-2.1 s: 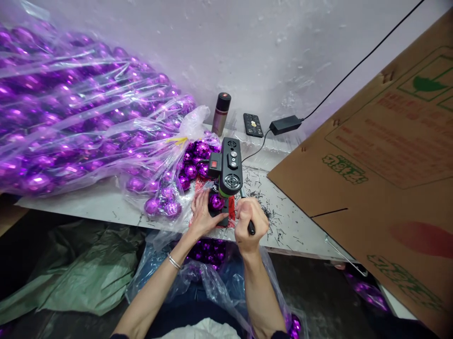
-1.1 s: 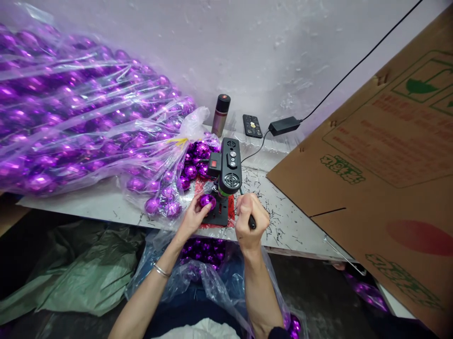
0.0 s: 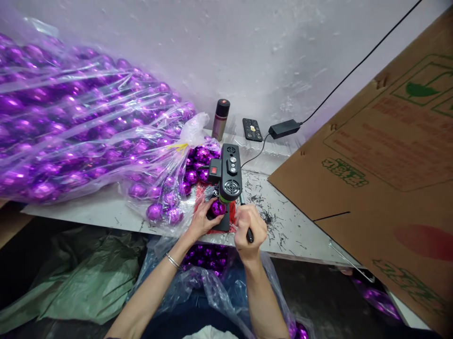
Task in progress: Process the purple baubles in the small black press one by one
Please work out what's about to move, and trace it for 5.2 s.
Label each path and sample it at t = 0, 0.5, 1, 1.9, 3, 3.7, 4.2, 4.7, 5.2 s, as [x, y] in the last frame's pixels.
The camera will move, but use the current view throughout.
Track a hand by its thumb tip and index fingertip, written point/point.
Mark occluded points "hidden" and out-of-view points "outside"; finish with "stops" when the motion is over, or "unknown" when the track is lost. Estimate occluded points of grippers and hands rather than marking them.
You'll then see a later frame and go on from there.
black press lever handle: [250, 234] [240, 239] [239, 239] [248, 233] [248, 232] [253, 227] [253, 227] [251, 229] [251, 231]
purple bauble: [218, 208] [218, 209] [218, 208] [218, 241] hidden hidden hidden hidden hidden
purple bauble: [191, 176] [191, 176] [191, 176] [191, 176] [185, 178] [205, 212] [212, 208] [215, 206] [218, 208]
left hand: [221, 216]/[218, 199] [222, 217]/[219, 201] [222, 216]/[218, 201] [224, 252]/[218, 227] [192, 182]/[188, 170] [210, 209]/[206, 200] [219, 216]/[212, 200] [220, 213]/[214, 198] [220, 216]/[217, 199]
right hand: [242, 214]/[234, 227] [238, 226]/[229, 232] [238, 227]/[229, 232] [244, 211]/[236, 225] [243, 212]/[235, 227] [245, 203]/[240, 222] [244, 205]/[239, 223] [245, 208]/[237, 224] [245, 210]/[235, 224]

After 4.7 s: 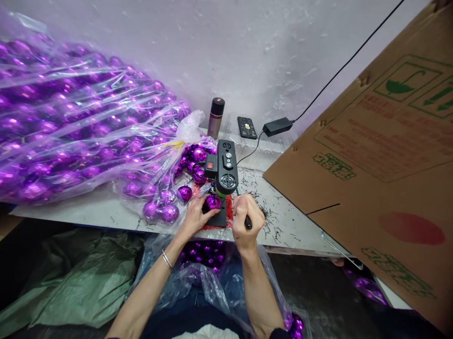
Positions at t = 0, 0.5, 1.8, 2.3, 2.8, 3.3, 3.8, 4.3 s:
black press lever handle: [248, 221] [248, 223] [242, 230] [245, 225] [244, 226] [249, 221] [249, 224] [241, 231]
purple bauble: [213, 202] [215, 204] [215, 204] [215, 251] hidden hidden hidden hidden
purple bauble: [184, 193] [184, 193] [184, 193] [184, 193] [191, 188] [206, 206] [217, 204] [216, 204]
left hand: [218, 210]/[212, 195] [218, 212]/[214, 196] [220, 213]/[215, 196] [205, 224]/[202, 203] [197, 194]/[190, 178] [212, 208]/[205, 197] [221, 211]/[215, 196] [221, 212]/[212, 196]
right hand: [242, 201]/[235, 217] [241, 203]/[233, 217] [240, 212]/[230, 223] [241, 208]/[232, 221] [240, 207]/[231, 220] [241, 200]/[235, 217] [241, 204]/[232, 217] [236, 214]/[227, 223]

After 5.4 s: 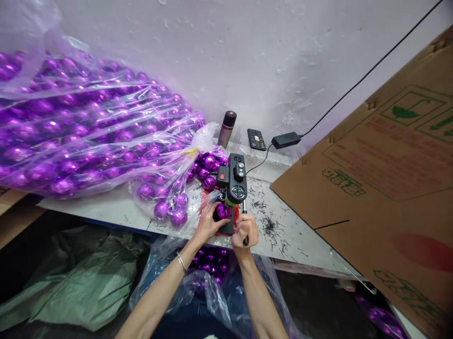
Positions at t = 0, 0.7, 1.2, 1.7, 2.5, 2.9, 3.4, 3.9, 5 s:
black press lever handle: [246, 239] [253, 235] [257, 232] [260, 229] [257, 233] [257, 234] [246, 241] [246, 242] [257, 233]
purple bauble: [209, 183] [209, 183] [206, 183] [211, 211] [219, 209] [223, 212] [224, 213] [224, 213] [224, 237]
left hand: [228, 219]/[221, 203] [204, 178]/[206, 183] [209, 177]/[208, 180] [214, 210]/[209, 202] [224, 214]/[217, 201] [225, 220]/[220, 204] [225, 220]/[221, 206] [225, 220]/[221, 206] [228, 251]/[223, 226]
right hand: [246, 224]/[237, 233] [249, 216]/[241, 230] [251, 212]/[244, 227] [253, 209]/[245, 225] [251, 213]/[241, 225] [251, 214]/[241, 225] [244, 226]/[234, 233] [244, 227]/[234, 234] [251, 212]/[243, 225]

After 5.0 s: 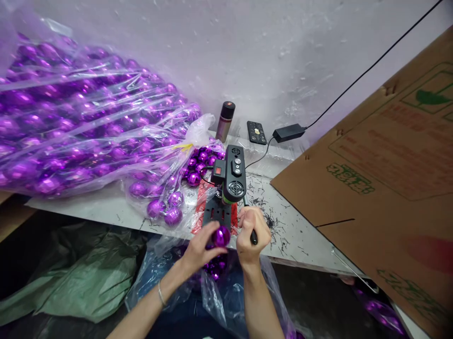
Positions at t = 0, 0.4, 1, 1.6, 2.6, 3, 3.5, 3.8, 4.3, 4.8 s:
black press lever handle: [253, 236] [250, 237] [255, 233] [253, 237] [252, 238] [251, 239] [250, 240] [243, 243] [241, 243] [252, 237]
purple bauble: [193, 179] [193, 179] [187, 187] [216, 208] [213, 206] [218, 207] stops
left hand: [224, 251]/[219, 225] [198, 199]/[204, 187] [195, 192]/[186, 177] [221, 215]/[214, 199] [216, 211]/[211, 197] [222, 215]/[216, 199] stops
right hand: [248, 214]/[239, 227] [246, 217]/[236, 230] [247, 211]/[239, 227] [246, 215]/[237, 228] [246, 216]/[237, 229] [246, 217]/[236, 230] [245, 218]/[236, 230] [240, 226]/[230, 233] [241, 228]/[231, 233] [248, 217]/[238, 230]

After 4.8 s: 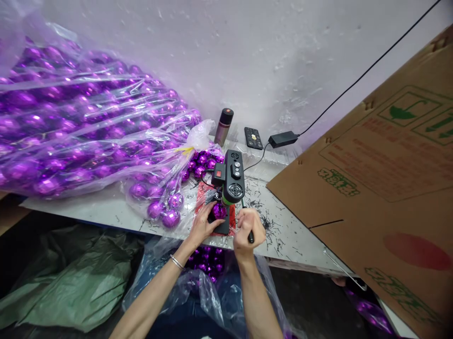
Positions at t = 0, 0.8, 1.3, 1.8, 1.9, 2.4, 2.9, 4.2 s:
purple bauble: hidden hidden [196, 182] [206, 203] [204, 210] [218, 211] [219, 210] [226, 235]
left hand: [222, 218]/[217, 201] [187, 178]/[186, 165] [202, 186]/[200, 176] [206, 202]/[203, 195] [209, 211]/[204, 200] [221, 219]/[215, 204] [222, 218]/[216, 203] [219, 249]/[215, 223]

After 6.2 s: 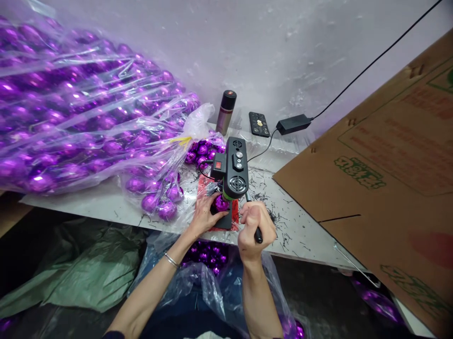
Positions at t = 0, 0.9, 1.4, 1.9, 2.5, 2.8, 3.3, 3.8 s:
black press lever handle: [258, 234] [243, 241] [242, 241] [257, 233] [250, 238] [248, 237] [259, 231] [255, 234]
purple bauble: [202, 163] [202, 163] [202, 163] [202, 163] [202, 163] [200, 163] [200, 201] [216, 204]
left hand: [225, 212]/[220, 195] [224, 212]/[220, 197] [225, 212]/[220, 197] [224, 214]/[219, 198] [200, 174]/[200, 161] [207, 166]/[202, 159] [199, 197]/[200, 188] [220, 209]/[214, 196]
right hand: [251, 210]/[239, 223] [241, 225]/[230, 230] [243, 226]/[230, 230] [250, 212]/[239, 227] [246, 216]/[235, 230] [245, 217]/[235, 230] [251, 206]/[242, 225] [249, 211]/[238, 225]

